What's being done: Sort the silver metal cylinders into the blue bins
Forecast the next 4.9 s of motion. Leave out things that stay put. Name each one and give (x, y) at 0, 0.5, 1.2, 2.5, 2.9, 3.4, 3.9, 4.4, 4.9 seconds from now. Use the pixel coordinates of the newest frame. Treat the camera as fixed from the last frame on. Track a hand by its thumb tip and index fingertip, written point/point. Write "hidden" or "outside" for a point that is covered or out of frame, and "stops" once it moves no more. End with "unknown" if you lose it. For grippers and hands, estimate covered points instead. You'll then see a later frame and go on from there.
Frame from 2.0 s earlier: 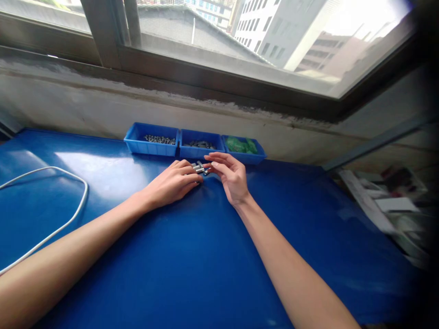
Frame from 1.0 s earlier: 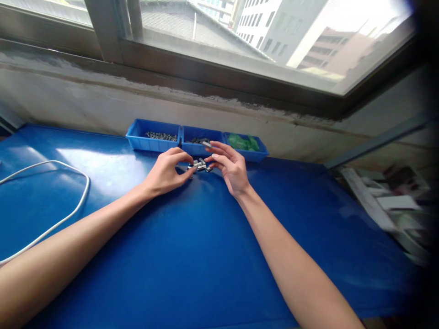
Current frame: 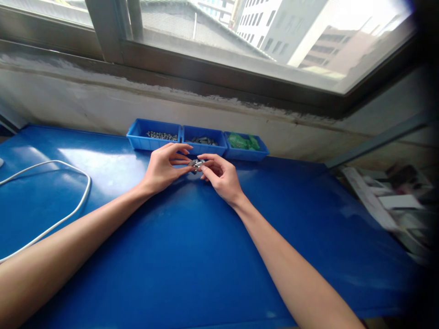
silver metal cylinder: (198, 164) (193, 167) (209, 139) hidden hidden hidden hidden hidden hidden
left hand: (198, 169)/(193, 150) (197, 167)/(195, 143) (195, 167)/(197, 161) (193, 157)/(190, 147) (196, 163)/(192, 147) (197, 162)/(193, 150) (195, 167)/(199, 164) (191, 158)/(192, 154) (192, 152)/(189, 154)
right hand: (201, 168)/(198, 158) (198, 173)/(190, 164) (211, 155)/(210, 138) (204, 167)/(200, 158) (201, 174)/(195, 160) (206, 167)/(200, 158) (214, 158)/(213, 139) (213, 160)/(208, 147) (209, 163)/(203, 155)

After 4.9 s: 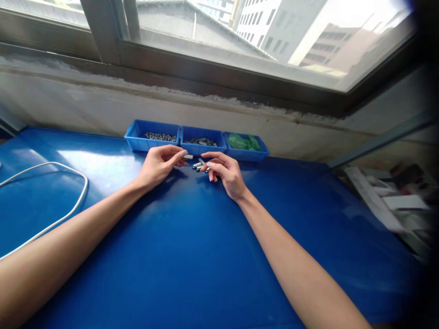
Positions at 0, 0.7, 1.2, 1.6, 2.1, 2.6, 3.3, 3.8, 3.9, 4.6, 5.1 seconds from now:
silver metal cylinder: (188, 156) (201, 157) (209, 141) hidden hidden hidden hidden hidden hidden hidden hidden
silver metal cylinder: hidden hidden hidden hidden (190, 163) (193, 162) (206, 142) hidden hidden hidden hidden
left hand: (190, 153)/(187, 155) (196, 164)/(194, 157) (197, 174)/(200, 168) (197, 175)/(200, 170) (195, 162)/(194, 158) (196, 165)/(191, 154) (196, 172)/(203, 164) (196, 171)/(198, 165) (197, 172)/(200, 168) (192, 167)/(194, 168) (194, 169)/(197, 163)
right hand: (208, 163)/(202, 156) (210, 162)/(203, 152) (213, 161)/(212, 137) (214, 161)/(211, 142) (212, 162)/(208, 149) (204, 169)/(198, 155) (212, 162)/(209, 142) (211, 164)/(211, 138) (211, 163)/(210, 139) (211, 164)/(207, 148) (210, 164)/(206, 151)

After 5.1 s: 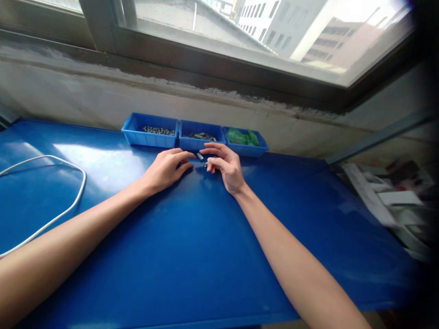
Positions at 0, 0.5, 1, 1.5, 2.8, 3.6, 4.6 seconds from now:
silver metal cylinder: (191, 158) (191, 153) (199, 149) (208, 138) hidden hidden hidden
silver metal cylinder: (200, 156) (200, 156) (200, 156) (200, 156) (191, 152) (190, 156) hidden
left hand: (193, 164)/(196, 158) (195, 157)/(191, 147) (198, 159)/(197, 146) (204, 181)/(211, 170) (193, 154)/(188, 150) (195, 164)/(188, 151) (198, 171)/(202, 166)
right hand: (210, 159)/(205, 145) (206, 162)/(200, 151) (210, 161)/(201, 146) (211, 157)/(210, 135) (204, 162)/(199, 154) (201, 166)/(192, 153) (198, 160)/(210, 126)

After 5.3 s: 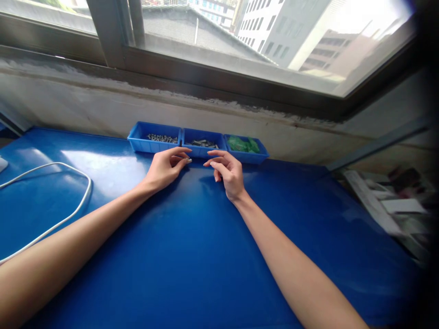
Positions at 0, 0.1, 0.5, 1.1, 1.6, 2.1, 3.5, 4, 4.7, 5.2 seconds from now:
silver metal cylinder: (189, 161) (186, 159) (187, 156) (192, 163) (194, 164) (207, 141) hidden hidden hidden hidden
left hand: (191, 160)/(192, 152) (189, 156)/(190, 149) (191, 155)/(187, 144) (195, 165)/(190, 146) (197, 167)/(193, 149) (193, 154)/(192, 152) (184, 164)/(193, 162) (174, 169)/(186, 167) (178, 168)/(192, 163) (187, 166)/(190, 169)
right hand: (211, 162)/(208, 154) (209, 163)/(205, 156) (207, 166)/(203, 157) (204, 173)/(196, 162) (206, 170)/(198, 161) (208, 165)/(209, 139) (203, 167)/(204, 170) (205, 165)/(204, 169) (206, 165)/(204, 169) (204, 164)/(207, 174)

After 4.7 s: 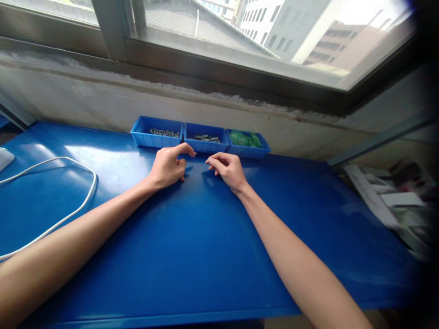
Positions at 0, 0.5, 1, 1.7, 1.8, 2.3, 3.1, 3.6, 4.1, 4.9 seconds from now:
pile of silver cylinders: (206, 139) (206, 139) (206, 139) (206, 139) (206, 139) (206, 139) (206, 139) (208, 141) (207, 144) (207, 148)
left hand: (181, 162)/(195, 157) (190, 160)/(193, 163) (192, 163)/(194, 165) (193, 165)/(196, 165) (193, 165)/(196, 165) (193, 162)/(194, 164) (192, 156)/(193, 155) (196, 152)/(194, 145) (199, 152)/(191, 155) (191, 159)/(189, 160)
right hand: (208, 159)/(206, 163) (207, 158)/(210, 168) (206, 158)/(209, 167) (207, 158)/(208, 167) (207, 158)/(208, 167) (207, 158)/(208, 167) (218, 156)/(218, 139) (219, 155)/(217, 150) (216, 158)/(216, 158) (225, 139)/(218, 132)

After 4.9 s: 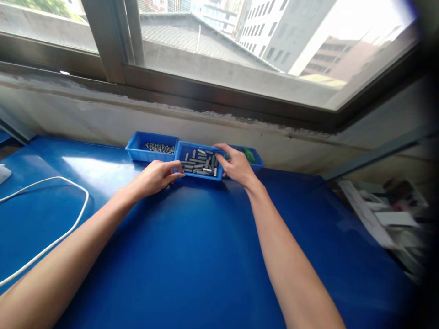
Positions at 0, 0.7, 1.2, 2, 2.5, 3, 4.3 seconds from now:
pile of silver cylinders: (200, 164) (202, 164) (201, 164) (201, 167) (201, 168) (203, 178) (206, 184)
left hand: (184, 175)/(182, 175) (204, 183)/(215, 178) (205, 180)/(214, 174) (202, 180)/(214, 173) (202, 180)/(215, 170) (204, 183)/(212, 174) (203, 186)/(209, 176)
right hand: (217, 154)/(211, 147) (212, 151)/(211, 151) (212, 155)/(210, 153) (209, 159)/(204, 147) (209, 162)/(204, 148) (209, 161)/(203, 148) (208, 166)/(203, 151)

